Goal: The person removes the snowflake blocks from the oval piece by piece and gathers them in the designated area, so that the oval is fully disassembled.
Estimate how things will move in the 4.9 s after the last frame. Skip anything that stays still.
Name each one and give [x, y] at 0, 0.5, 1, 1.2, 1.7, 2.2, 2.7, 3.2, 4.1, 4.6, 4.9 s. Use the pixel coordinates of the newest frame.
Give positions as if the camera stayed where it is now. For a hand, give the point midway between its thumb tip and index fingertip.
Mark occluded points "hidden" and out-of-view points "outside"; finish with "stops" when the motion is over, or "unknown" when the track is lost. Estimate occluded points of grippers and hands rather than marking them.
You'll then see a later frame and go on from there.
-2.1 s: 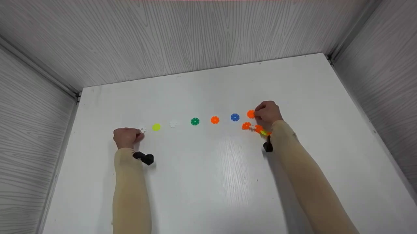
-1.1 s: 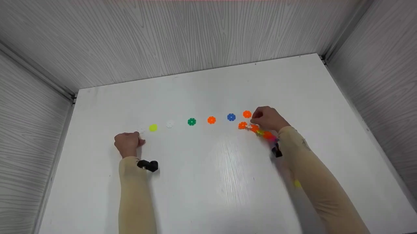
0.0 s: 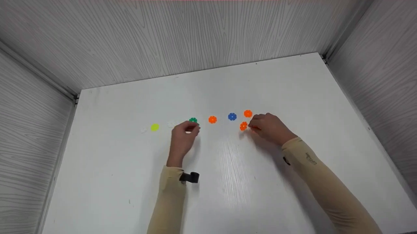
multicolored chain of snowflake blocks: hidden [249, 136] [286, 147] [284, 145] [284, 145] [283, 146] [283, 144] [283, 144] [288, 139] stops
orange snowflake block: hidden [241, 138] [240, 140] [239, 142] [239, 148] [238, 149] [237, 148] [235, 150] [177, 139] [163, 139] [172, 139]

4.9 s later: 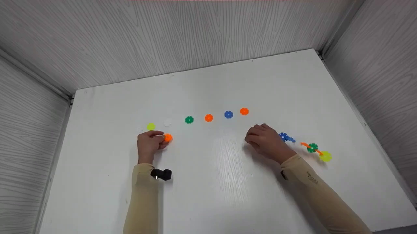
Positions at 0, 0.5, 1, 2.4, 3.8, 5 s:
multicolored chain of snowflake blocks: [283, 137] [283, 136] [281, 135] [275, 140] [272, 139] [269, 137]
left hand: [161, 132] [163, 133] [172, 131] [229, 141] [228, 138] [226, 138]
right hand: [244, 137] [244, 138] [243, 137] [236, 138] stops

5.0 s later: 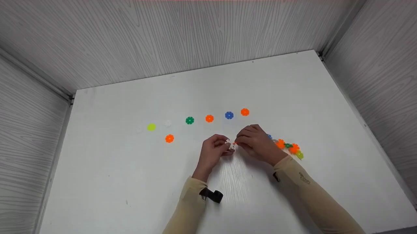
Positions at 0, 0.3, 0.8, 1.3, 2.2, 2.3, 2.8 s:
white snowflake block: [232, 145] [232, 144] [230, 143] [229, 143] [220, 139] [217, 137] [193, 132]
orange snowflake block: [237, 143] [237, 143] [236, 141] [235, 141] [238, 136] stops
left hand: [227, 139] [227, 138] [226, 138] [225, 139] [216, 133] [212, 132] [189, 129]

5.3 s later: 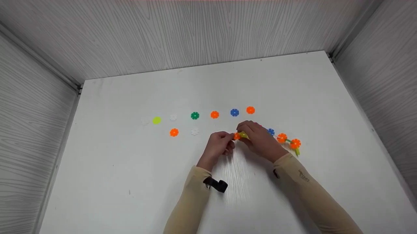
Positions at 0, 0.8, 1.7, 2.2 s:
multicolored chain of snowflake blocks: [270, 132] [280, 137] [279, 134] [282, 133]

